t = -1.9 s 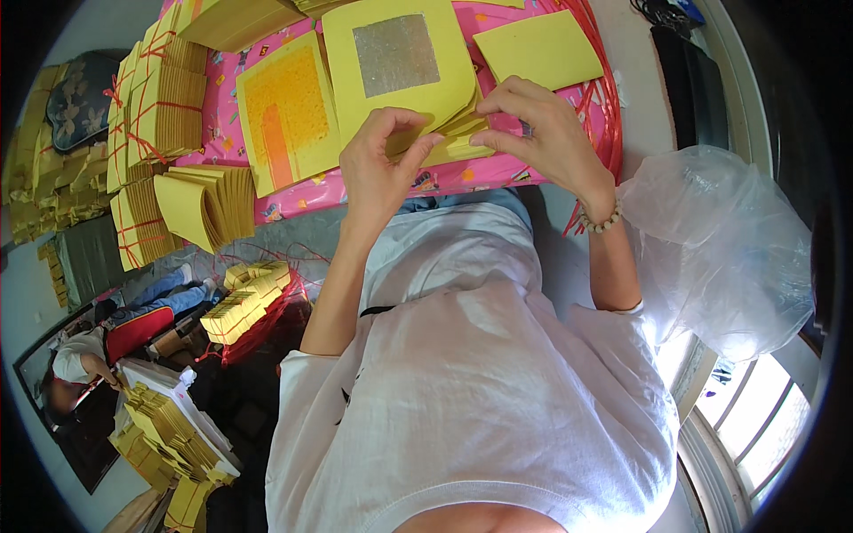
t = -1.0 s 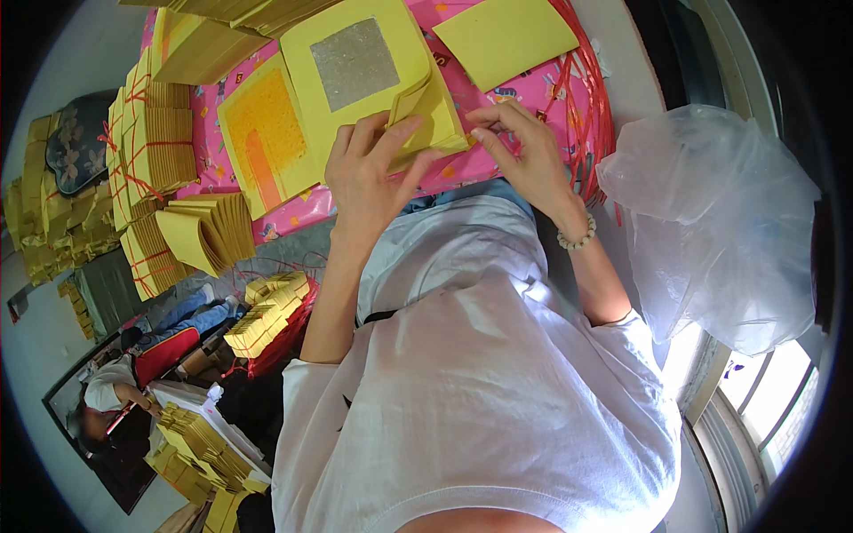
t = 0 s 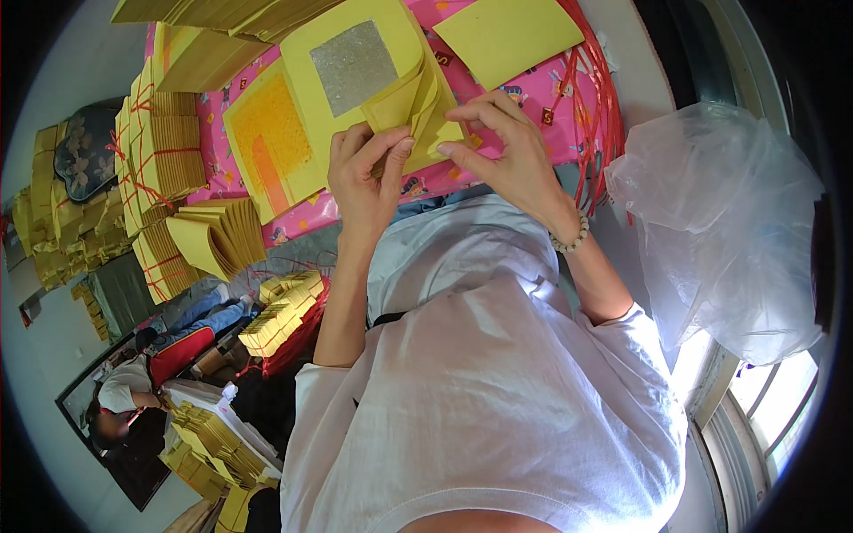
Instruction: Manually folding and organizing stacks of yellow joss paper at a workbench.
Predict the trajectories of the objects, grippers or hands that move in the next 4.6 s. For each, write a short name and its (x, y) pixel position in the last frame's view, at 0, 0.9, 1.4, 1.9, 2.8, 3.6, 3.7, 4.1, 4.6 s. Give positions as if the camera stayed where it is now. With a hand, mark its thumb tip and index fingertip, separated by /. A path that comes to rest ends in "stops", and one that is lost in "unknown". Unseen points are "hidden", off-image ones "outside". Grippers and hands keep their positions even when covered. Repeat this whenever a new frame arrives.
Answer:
bunch of yellow joss paper sheets with silver foil: (363, 80) (364, 82) (363, 84) (360, 76) (354, 46) (362, 37) (364, 30) (372, 23) (369, 39)
left hand: (410, 144)/(404, 132) (418, 145)/(407, 130) (402, 140)/(396, 136) (401, 140)/(401, 130) (337, 122)/(333, 86) (354, 75)/(324, 51) (359, 71)/(329, 47) (353, 53)/(335, 33) (325, 30)/(333, 20)
right hand: (449, 148)/(460, 115) (442, 138)/(447, 112) (439, 137)/(444, 111) (478, 121)/(479, 94) (413, 49)/outside (375, 83)/(370, 20) (376, 75)/(373, 19) (377, 49)/(377, 10) (365, 19)/(362, 9)

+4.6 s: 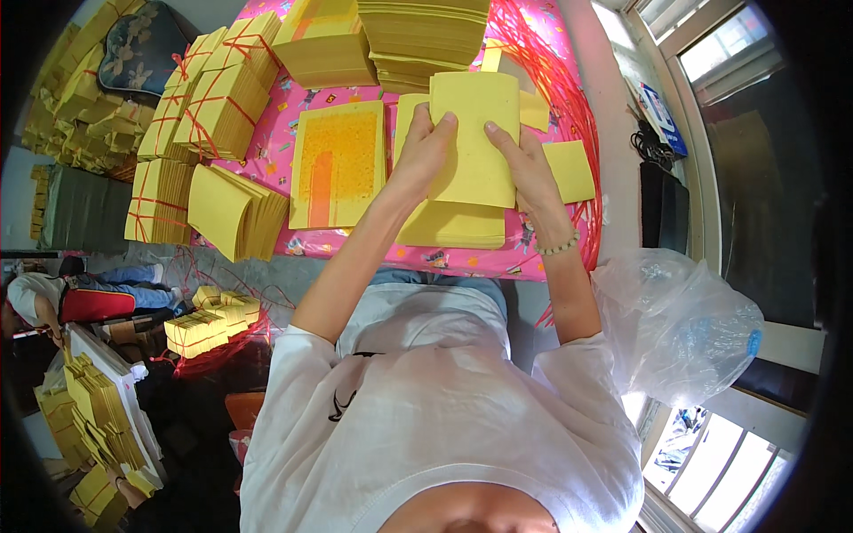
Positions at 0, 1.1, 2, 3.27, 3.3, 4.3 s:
bunch of yellow joss paper sheets with silver foil: (475, 139) (491, 161) (494, 170) (472, 155) (474, 154) (489, 190)
left hand: (453, 113)/(454, 107) (472, 161)/(470, 128) (474, 156)/(472, 122) (455, 129)/(457, 120) (456, 129)/(458, 121) (473, 163)/(474, 139)
right hand: (487, 126)/(479, 114) (519, 144)/(528, 118) (526, 142)/(525, 120) (488, 176)/(482, 189) (489, 178)/(483, 190) (529, 172)/(518, 184)

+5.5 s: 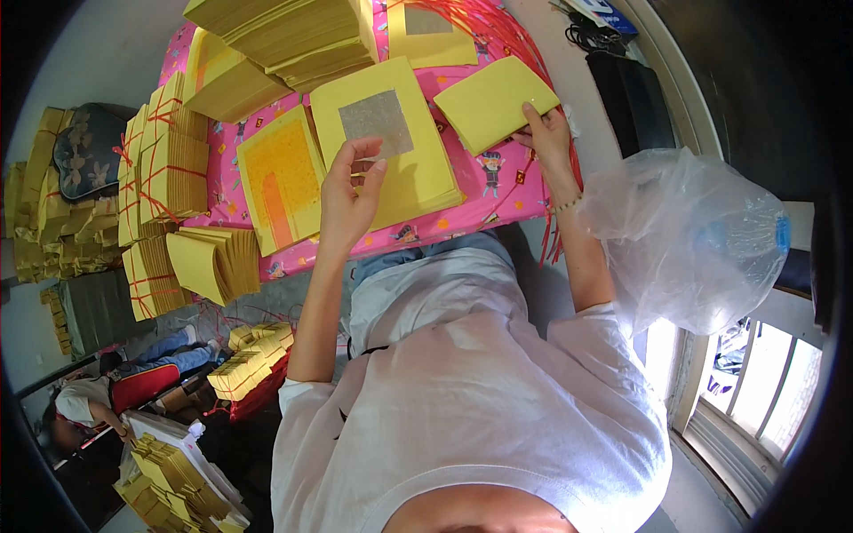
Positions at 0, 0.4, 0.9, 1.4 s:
left hand: (383, 162)/(379, 143) (388, 171)/(384, 152) (415, 209)/(408, 179) (413, 204)/(404, 181)
right hand: (525, 103)/(522, 101) (518, 110)/(547, 110) (494, 147)/(498, 133) (466, 192)/(461, 176)

